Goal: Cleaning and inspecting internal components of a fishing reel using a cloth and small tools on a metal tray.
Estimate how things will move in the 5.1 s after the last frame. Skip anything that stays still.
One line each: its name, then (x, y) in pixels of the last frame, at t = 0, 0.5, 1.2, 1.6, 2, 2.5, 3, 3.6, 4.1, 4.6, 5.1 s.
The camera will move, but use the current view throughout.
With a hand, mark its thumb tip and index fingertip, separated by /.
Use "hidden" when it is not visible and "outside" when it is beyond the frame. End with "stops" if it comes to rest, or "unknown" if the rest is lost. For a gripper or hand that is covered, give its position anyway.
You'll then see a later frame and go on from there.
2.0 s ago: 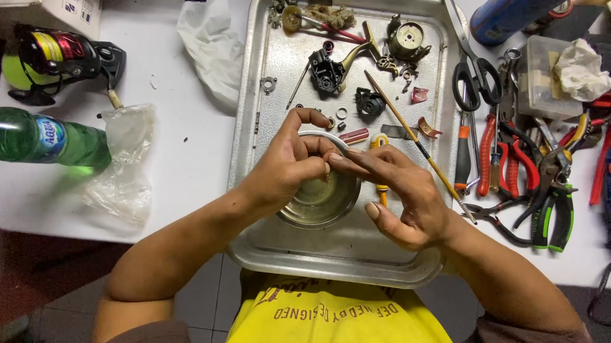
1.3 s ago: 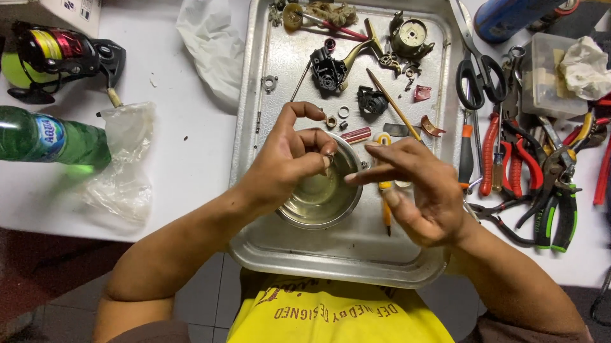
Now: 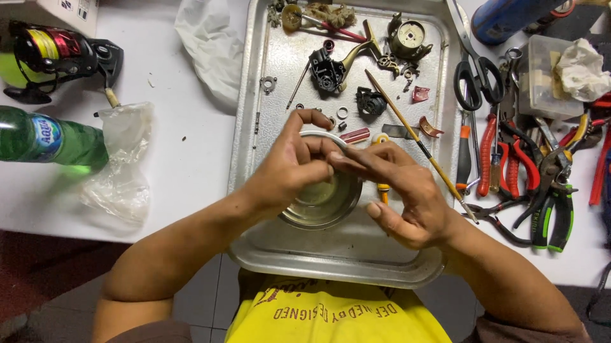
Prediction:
small metal ball bearing: (330, 164) (328, 156) (327, 158) (327, 158) (326, 159) (323, 152) (327, 157) hidden hidden hidden hidden
left hand: (329, 168)/(327, 130) (324, 162)/(319, 123) (331, 168)/(329, 130) (332, 174)/(334, 135) (326, 165)/(323, 124) (317, 156)/(313, 118) (323, 163)/(319, 122) (334, 169)/(329, 129) stops
right hand: (369, 206)/(352, 146) (389, 200)/(366, 157) (367, 215)/(350, 156) (370, 221)/(351, 149) (370, 227)/(356, 143) (392, 212)/(374, 143) (378, 221)/(362, 150) (377, 228)/(358, 143) (372, 230)/(359, 142) (373, 232)/(356, 141) (355, 237)/(350, 151)

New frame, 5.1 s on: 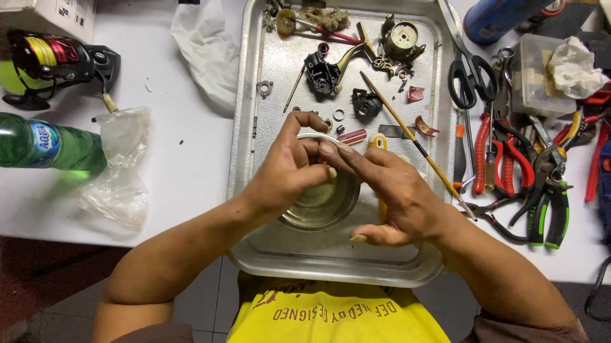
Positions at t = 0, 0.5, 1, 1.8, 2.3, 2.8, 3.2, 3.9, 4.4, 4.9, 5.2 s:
left hand: (331, 172)/(324, 133) (332, 174)/(327, 134) (327, 171)/(324, 131) (323, 164)/(317, 126) (325, 163)/(318, 128) (321, 164)/(315, 127) (324, 163)/(316, 120) (320, 160)/(310, 117) (318, 162)/(312, 118) (321, 162)/(313, 118) (332, 173)/(326, 128)
right hand: (352, 237)/(345, 151) (351, 238)/(343, 156) (361, 242)/(348, 157) (373, 232)/(358, 152) (386, 221)/(363, 146) (369, 244)/(350, 169) (373, 246)/(344, 151) (376, 241)/(348, 144) (371, 245)/(344, 145) (368, 246)/(337, 140) (359, 252)/(332, 144)

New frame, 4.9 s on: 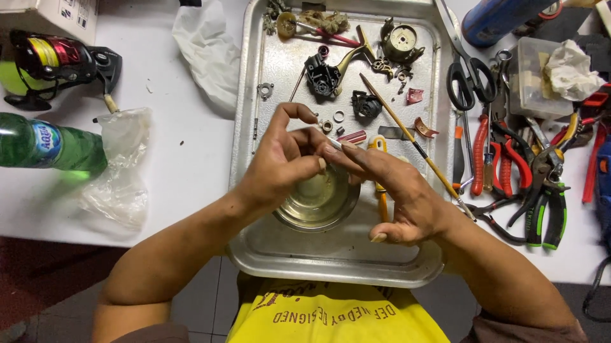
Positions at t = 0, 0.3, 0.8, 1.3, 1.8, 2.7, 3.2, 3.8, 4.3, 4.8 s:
left hand: (321, 163)/(313, 119) (332, 173)/(326, 129) (334, 177)/(327, 128) (321, 164)/(314, 121) (323, 165)/(318, 123) (324, 164)/(317, 122) (325, 168)/(320, 125) (330, 171)/(325, 128) (332, 172)/(325, 128) (321, 162)/(312, 119)
right hand: (368, 245)/(337, 141) (359, 251)/(332, 145) (358, 250)/(335, 150) (392, 233)/(354, 153) (383, 239)/(346, 152) (389, 235)/(356, 148) (377, 243)/(343, 151) (369, 245)/(339, 154) (372, 243)/(342, 157) (403, 229)/(365, 153)

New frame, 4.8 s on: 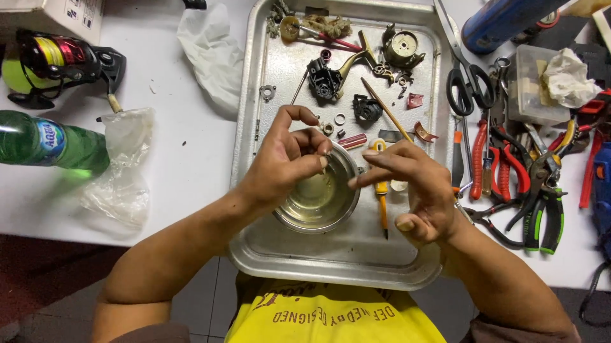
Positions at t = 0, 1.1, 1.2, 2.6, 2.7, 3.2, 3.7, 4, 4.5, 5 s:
left hand: (323, 164)/(315, 122) (324, 166)/(317, 124) (325, 167)/(319, 126) (333, 176)/(326, 131) (321, 160)/(312, 122) (326, 165)/(318, 125) (329, 171)/(323, 132) (329, 166)/(320, 133) (323, 166)/(317, 130) (326, 164)/(317, 126)
right hand: (403, 231)/(366, 156) (396, 236)/(358, 159) (396, 231)/(361, 158) (368, 244)/(341, 154) (382, 244)/(350, 145) (389, 246)/(345, 140) (383, 234)/(353, 142) (378, 233)/(351, 147) (396, 221)/(371, 150) (402, 234)/(356, 152)

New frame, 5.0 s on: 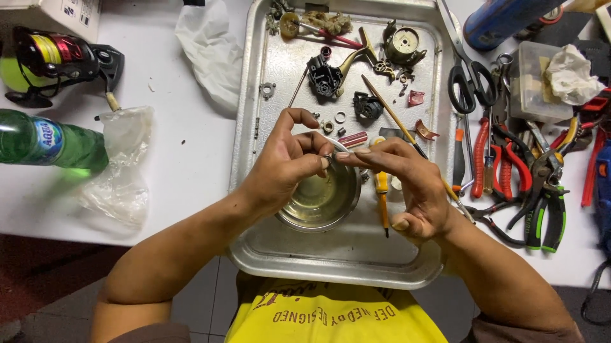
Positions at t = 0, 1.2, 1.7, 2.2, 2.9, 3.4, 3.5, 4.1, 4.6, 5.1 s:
left hand: (327, 163)/(317, 124) (325, 166)/(320, 128) (327, 167)/(321, 130) (327, 166)/(320, 130) (331, 169)/(326, 131) (333, 173)/(324, 132) (331, 170)/(323, 130) (319, 152)/(308, 115) (328, 161)/(315, 121) (322, 162)/(313, 129)
right hand: (404, 234)/(357, 150) (400, 232)/(355, 156) (397, 233)/(350, 154) (385, 238)/(352, 155) (377, 241)/(344, 155) (363, 250)/(340, 151) (359, 249)/(340, 151) (349, 242)/(339, 161) (347, 246)/(339, 164) (398, 231)/(375, 144)

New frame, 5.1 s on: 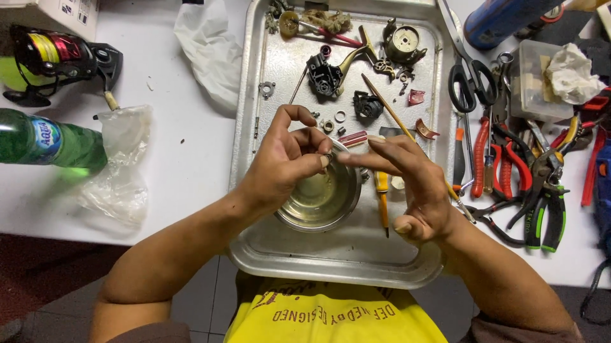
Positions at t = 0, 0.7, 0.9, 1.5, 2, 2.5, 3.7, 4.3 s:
right hand: (398, 231)/(375, 143) (387, 237)/(363, 141) (383, 241)/(357, 146) (381, 236)/(355, 144) (404, 218)/(370, 146) (411, 236)/(362, 158) (397, 244)/(353, 147) (406, 232)/(364, 147)

